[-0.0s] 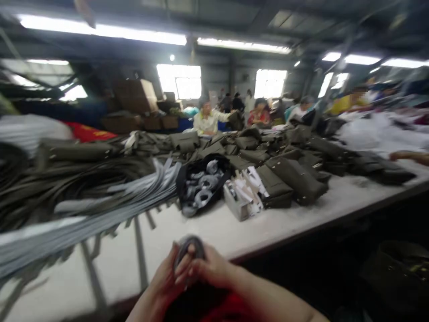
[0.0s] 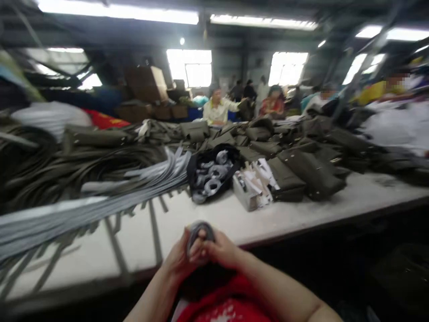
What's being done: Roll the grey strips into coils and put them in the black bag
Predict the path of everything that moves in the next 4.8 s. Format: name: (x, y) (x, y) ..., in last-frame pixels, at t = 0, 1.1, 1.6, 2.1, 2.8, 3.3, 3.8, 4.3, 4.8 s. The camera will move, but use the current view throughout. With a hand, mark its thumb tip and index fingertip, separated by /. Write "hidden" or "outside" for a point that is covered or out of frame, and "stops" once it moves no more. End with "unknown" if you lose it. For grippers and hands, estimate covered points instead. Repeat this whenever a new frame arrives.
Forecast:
grey strip in clear sleeve: (200, 236) (213, 303) (215, 294) (214, 302) (211, 302) (211, 302) (211, 302) (206, 305) (205, 304)
white paper strip: hidden hidden hidden (226, 229) (217, 225) (216, 225) (214, 225) (210, 293) hidden
left hand: (191, 229)/(206, 240) (215, 279)/(219, 290) (216, 275)/(218, 285) (215, 276)/(220, 287) (212, 278)/(217, 286) (212, 278)/(217, 285) (212, 278)/(218, 286) (208, 268)/(215, 281) unknown
right hand: (200, 243)/(197, 248) (255, 198)/(254, 202) (262, 187)/(263, 189) (243, 227)/(244, 225) (226, 224)/(227, 225) (224, 233)/(225, 235) (224, 226)/(224, 227) (217, 275)/(226, 279) unknown

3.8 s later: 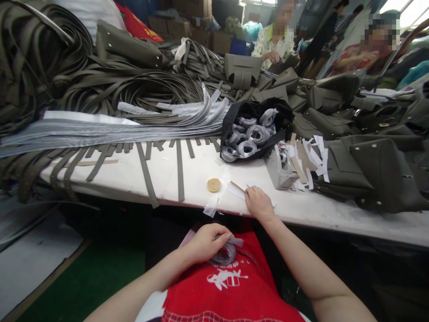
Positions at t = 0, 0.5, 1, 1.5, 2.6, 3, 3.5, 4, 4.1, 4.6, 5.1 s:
grey strip in clear sleeve: (225, 253) (219, 252) (219, 251) (218, 250) (226, 256) (226, 255) (220, 240) (237, 231) (238, 229) (240, 209) (230, 204)
white paper strip: (238, 188) (228, 249) hidden hidden (230, 240) (229, 245) (227, 231) (237, 232) (237, 230) (241, 210) (232, 206)
left hand: (230, 236)/(232, 242) (228, 226)/(230, 236) unknown
right hand: (249, 194)/(248, 194) (239, 238)/(245, 244) unknown

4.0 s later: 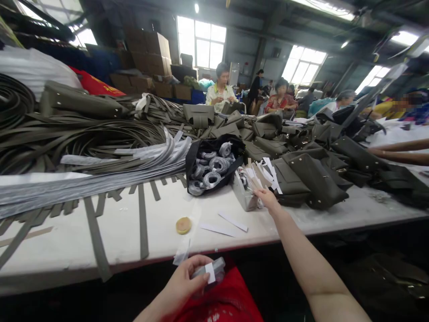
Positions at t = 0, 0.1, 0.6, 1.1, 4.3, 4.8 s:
grey strip in clear sleeve: (211, 271) (211, 268) (210, 244) (199, 241) hidden hidden
grey strip in clear sleeve: hidden hidden hidden hidden (152, 285) (93, 298)
white paper strip: (210, 273) (210, 270) (211, 245) (201, 243) hidden hidden
left hand: (212, 274)/(214, 268) (212, 273)/(214, 267) (214, 248)/(211, 241) (202, 244)/(202, 238) (172, 292)/(180, 276) (37, 284)/(78, 272)

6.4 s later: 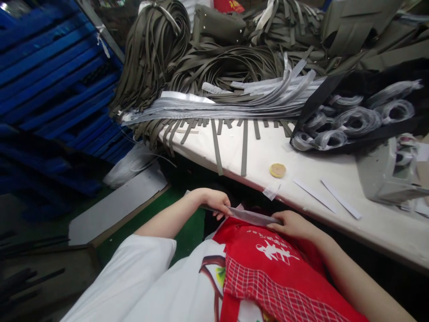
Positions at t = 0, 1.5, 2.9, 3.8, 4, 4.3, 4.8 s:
grey strip in clear sleeve: (249, 216) (244, 179) (250, 198) (229, 168) (252, 186) (232, 188) (248, 163)
left hand: (236, 219)/(227, 221) (238, 172)/(246, 167) (235, 180)/(256, 203) (233, 174)/(243, 155) (254, 191)/(243, 191) (232, 162)/(223, 194) (257, 170)/(256, 165)
right hand: (267, 224)/(270, 226) (249, 210)/(245, 213) unknown

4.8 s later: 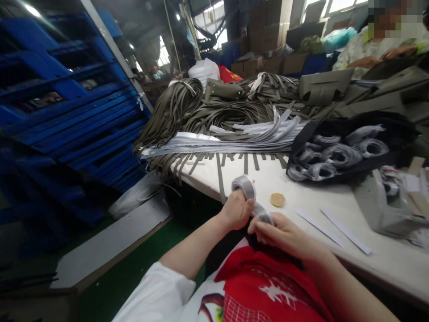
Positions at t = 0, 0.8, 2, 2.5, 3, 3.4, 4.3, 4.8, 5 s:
grey strip in clear sleeve: (246, 191) (273, 237) (267, 260) (269, 264) (273, 266) (270, 264) (265, 251) (289, 242) (291, 248)
white paper strip: (319, 229) (319, 229) (281, 263) (281, 256) (282, 249) (275, 245) (270, 245) (287, 242) (291, 247)
left hand: (253, 197)/(254, 194) (270, 227)/(275, 227) (273, 241)/(278, 250) (276, 248)/(282, 256) (281, 259)/(280, 265) (274, 249)/(274, 256) (276, 251)/(276, 247) (289, 241)/(286, 236) (294, 244)/(291, 241)
right hand: (256, 228)/(251, 238) (273, 237)/(268, 234) (289, 269)/(302, 281) (275, 265)/(282, 271) (281, 240)/(280, 255) (273, 242)/(275, 251) (283, 258)/(268, 243) (414, 221)/(403, 215) (425, 206)/(409, 212)

